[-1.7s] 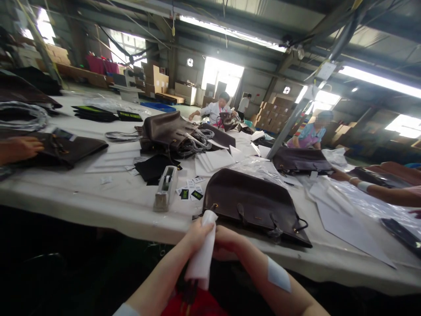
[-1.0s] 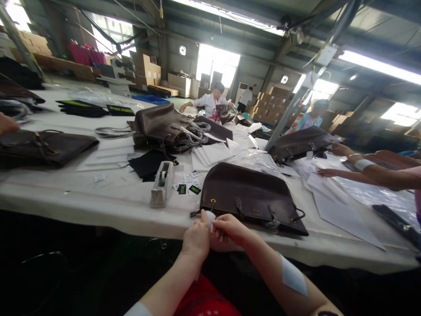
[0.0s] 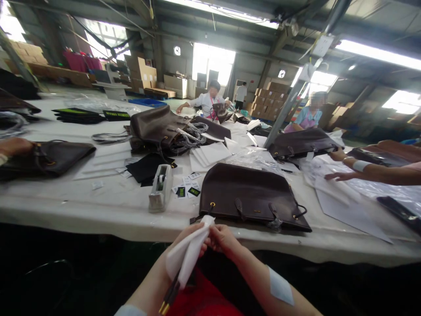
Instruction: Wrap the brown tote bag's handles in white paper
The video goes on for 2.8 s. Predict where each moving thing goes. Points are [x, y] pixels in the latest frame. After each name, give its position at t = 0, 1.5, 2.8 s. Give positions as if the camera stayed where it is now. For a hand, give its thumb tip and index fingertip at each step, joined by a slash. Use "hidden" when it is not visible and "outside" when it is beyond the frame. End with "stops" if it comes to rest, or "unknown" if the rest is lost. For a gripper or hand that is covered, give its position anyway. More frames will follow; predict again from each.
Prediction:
white wrapping paper sheet: [189, 249] [184, 243] [196, 241]
left hand: [206, 222]/[211, 235] [190, 260]/[181, 249] [186, 279]/[186, 269]

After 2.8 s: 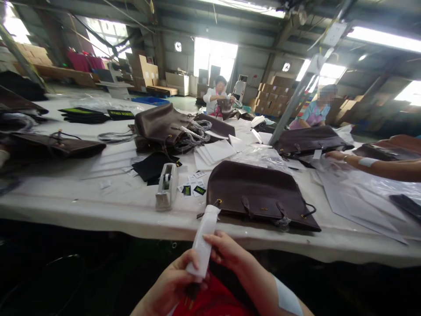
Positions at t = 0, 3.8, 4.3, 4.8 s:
left hand: [195, 278]/[195, 269] [196, 234]/[203, 256] [195, 243]/[211, 256] [196, 242]/[205, 253]
right hand: [205, 236]/[206, 246] [208, 258]/[208, 260] unknown

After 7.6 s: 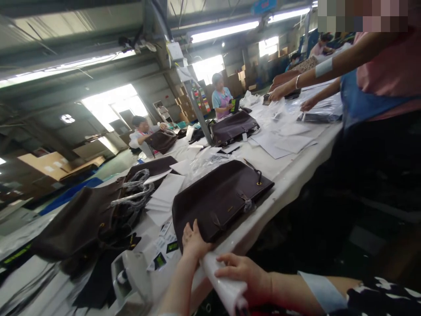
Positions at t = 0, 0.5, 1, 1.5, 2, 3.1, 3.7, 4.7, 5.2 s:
brown leather tote bag: [218, 198] [215, 196] [211, 193] [211, 196] [214, 196] [206, 208] [209, 208] [214, 206] [213, 208]
white wrapping paper sheet: [224, 283] [221, 254] [216, 221] hidden hidden hidden hidden hidden hidden
left hand: [211, 246]/[194, 223] [193, 220]/[192, 220] [196, 216]/[195, 212] [209, 220]/[207, 210] [207, 229]/[203, 220] [209, 249]/[205, 226] [201, 250]/[200, 227] [200, 248]/[197, 226] [175, 235]/[181, 222]
right hand: [231, 310]/[216, 278] [225, 276]/[216, 245] [222, 211]/[219, 217] unknown

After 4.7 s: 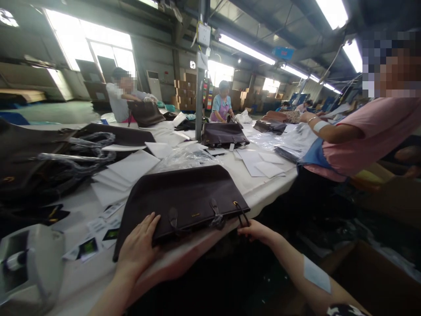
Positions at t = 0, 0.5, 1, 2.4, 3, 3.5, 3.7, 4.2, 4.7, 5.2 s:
brown leather tote bag: [184, 200] [185, 202] [181, 202] [170, 197] stops
left hand: [152, 243]/[157, 217] [126, 220]/[138, 207] [199, 283]/[195, 259] [184, 265]/[187, 278] [180, 280]/[183, 294] outside outside outside outside outside
right hand: [238, 231]/[239, 231] [217, 260]/[215, 258] [194, 261]/[190, 264] [197, 240]/[189, 238] [199, 244]/[196, 216] [200, 242]/[197, 216] [200, 242]/[197, 215] [201, 241]/[197, 215] [170, 314]/[174, 311] [169, 292]/[170, 306]

